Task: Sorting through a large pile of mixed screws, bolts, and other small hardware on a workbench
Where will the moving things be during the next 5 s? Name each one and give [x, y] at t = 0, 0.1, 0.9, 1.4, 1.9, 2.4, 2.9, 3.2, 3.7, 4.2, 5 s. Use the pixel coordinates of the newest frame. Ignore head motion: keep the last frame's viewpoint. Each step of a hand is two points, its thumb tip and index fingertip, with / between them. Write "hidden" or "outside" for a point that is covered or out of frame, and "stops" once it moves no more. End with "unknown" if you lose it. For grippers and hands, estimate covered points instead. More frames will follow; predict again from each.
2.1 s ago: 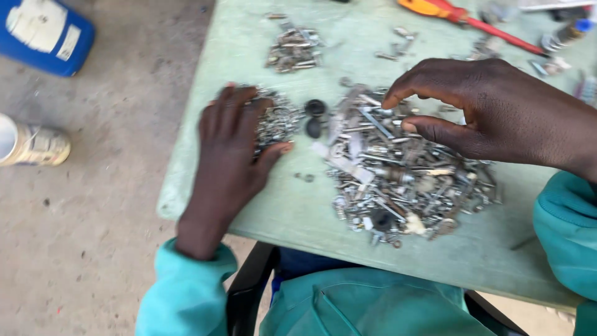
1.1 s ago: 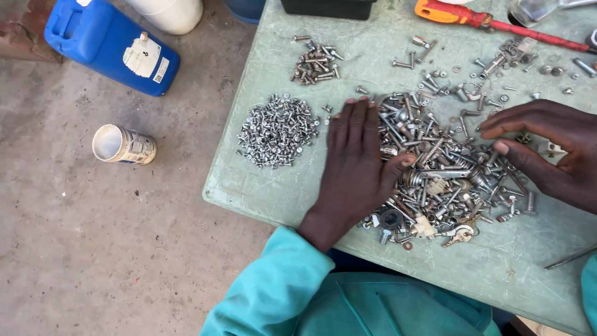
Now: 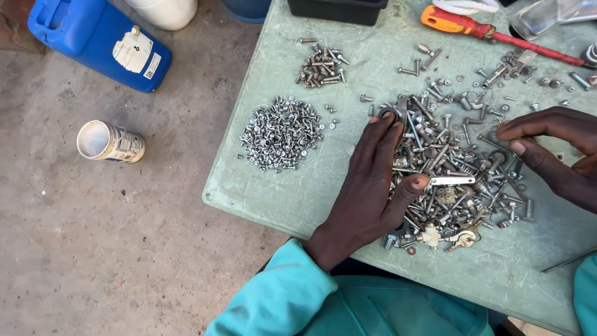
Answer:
large pile of mixed hardware: [444, 174] [446, 175] [446, 175] [448, 175] [442, 181] [439, 179] [423, 184] stops
left hand: [422, 181]/[400, 124] [415, 177]/[401, 124] [419, 130]/[423, 103] [444, 138]/[450, 111] [454, 158]/[465, 133] [545, 122]/[549, 105] [494, 90]/[515, 82] [462, 119]/[514, 107] [456, 126]/[485, 118] [448, 122]/[480, 115] [423, 78]/[461, 57]
right hand: [513, 143]/[503, 134] [518, 144]/[509, 134] [534, 142]/[520, 134] [581, 122]/[572, 112] outside outside [558, 136]/[543, 122] [573, 134]/[540, 120] [563, 138]/[533, 138] outside [596, 57]/[553, 48]

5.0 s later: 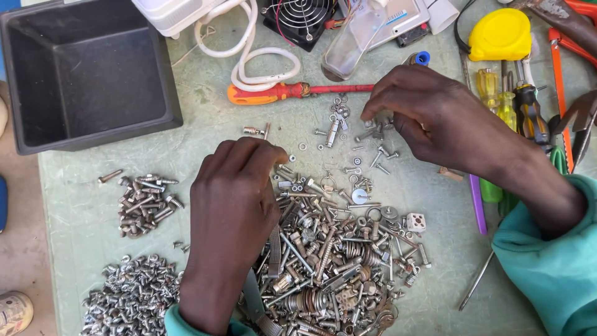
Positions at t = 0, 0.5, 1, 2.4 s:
left hand: [258, 194]/[283, 163] [222, 175]/[242, 138] [234, 169]/[244, 132] [237, 174]/[257, 134]
right hand: [405, 113]/[364, 118] [394, 122]/[346, 119] [357, 136]/[330, 113] [401, 146]/[362, 135]

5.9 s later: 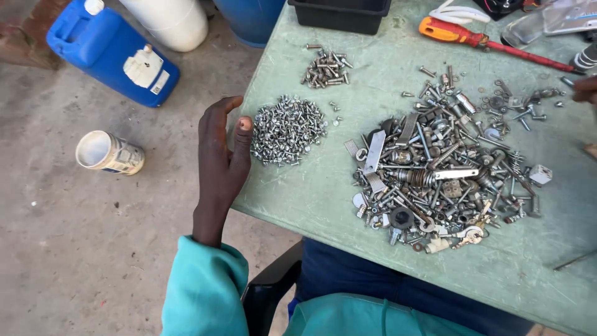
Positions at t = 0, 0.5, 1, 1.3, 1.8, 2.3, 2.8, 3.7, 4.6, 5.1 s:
large pile of mixed hardware: [438, 173] [425, 200] [430, 196] [428, 190] [423, 183] stops
pile of small silver screws: [287, 130] [286, 134] [287, 134] [288, 134] [291, 132] [281, 134] [269, 145] [278, 148] [308, 136] [308, 136]
handful of small silver screws: hidden hidden hidden hidden hidden hidden hidden [279, 120] outside outside
left hand: [245, 122]/[243, 101] [259, 129]/[256, 107] [263, 133]/[258, 107] [263, 133]/[258, 107] [262, 113]/[266, 97] [222, 111]/[259, 93] [184, 118]/[225, 88] [207, 112]/[253, 94] [263, 105]/[286, 101] [261, 103]/[285, 101]

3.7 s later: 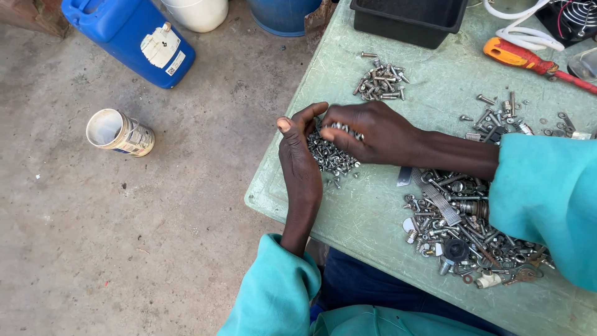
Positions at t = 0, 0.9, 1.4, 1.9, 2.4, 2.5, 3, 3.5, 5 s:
pile of small silver screws: [333, 157] [366, 147] [366, 147] [366, 147] [366, 147] [366, 147] [355, 149] [351, 152] [335, 168]
handful of small silver screws: [343, 131] outside outside stops
left hand: [280, 120]/[323, 102] [343, 119]/[359, 113] [341, 116]/[358, 113] [339, 118]/[359, 116] [328, 116]/[350, 111] [318, 112]/[342, 105] [320, 109]/[352, 92] [325, 111]/[337, 89] [278, 76]/[317, 57]
right hand: [326, 133]/[325, 131] outside outside outside [387, 43]/[376, 54] [382, 107]/[373, 110] [389, 137]/[376, 121] [358, 127]/[339, 108] [330, 183]/[316, 170]

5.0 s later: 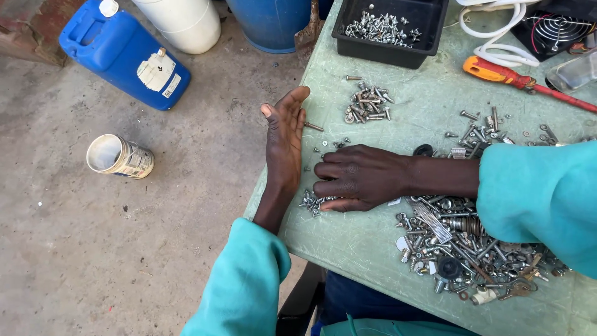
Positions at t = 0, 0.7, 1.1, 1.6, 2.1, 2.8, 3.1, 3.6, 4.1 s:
pile of small silver screws: [325, 191] [362, 180] [362, 180] [362, 180] [362, 180] [362, 180] [350, 187] [350, 193] [345, 208]
handful of small silver screws: hidden [348, 154] [390, 66] [390, 20] hidden hidden hidden hidden hidden
left hand: [263, 109]/[301, 87] [278, 144]/[318, 118] [300, 150]/[344, 131] [312, 146]/[357, 134] [311, 150]/[359, 137] [274, 154]/[318, 137] [276, 153]/[321, 138] [307, 154]/[346, 140] [276, 177]/[312, 137]
right hand: [320, 207]/[306, 195] [334, 131]/[338, 164] [371, 24]/[374, 68] outside outside/[391, 8] [383, 161]/[348, 149] [371, 173]/[332, 170] [368, 201]/[340, 169] [335, 235]/[322, 174]

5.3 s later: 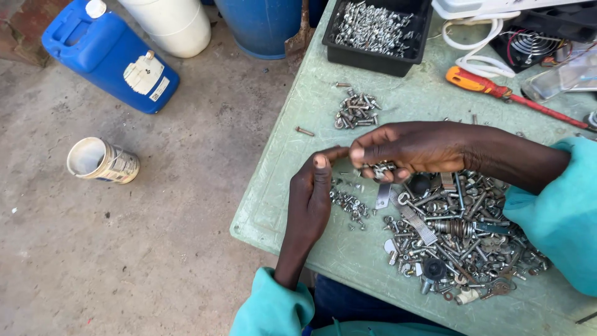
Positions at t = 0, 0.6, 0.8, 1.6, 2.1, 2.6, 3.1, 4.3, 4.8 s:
pile of small silver screws: [349, 203] [349, 203] [349, 203] [350, 209] [341, 198] [332, 196] [339, 192] [341, 198] [341, 198]
handful of small silver screws: hidden hidden hidden hidden hidden hidden hidden [358, 168] [403, 61]
left hand: [317, 157]/[349, 149] [339, 165]/[368, 161] [338, 164]/[366, 159] [322, 166]/[351, 145] [320, 164]/[357, 150] [296, 155]/[348, 144] [291, 174]/[319, 147] [287, 175]/[322, 152] [294, 177]/[331, 154]

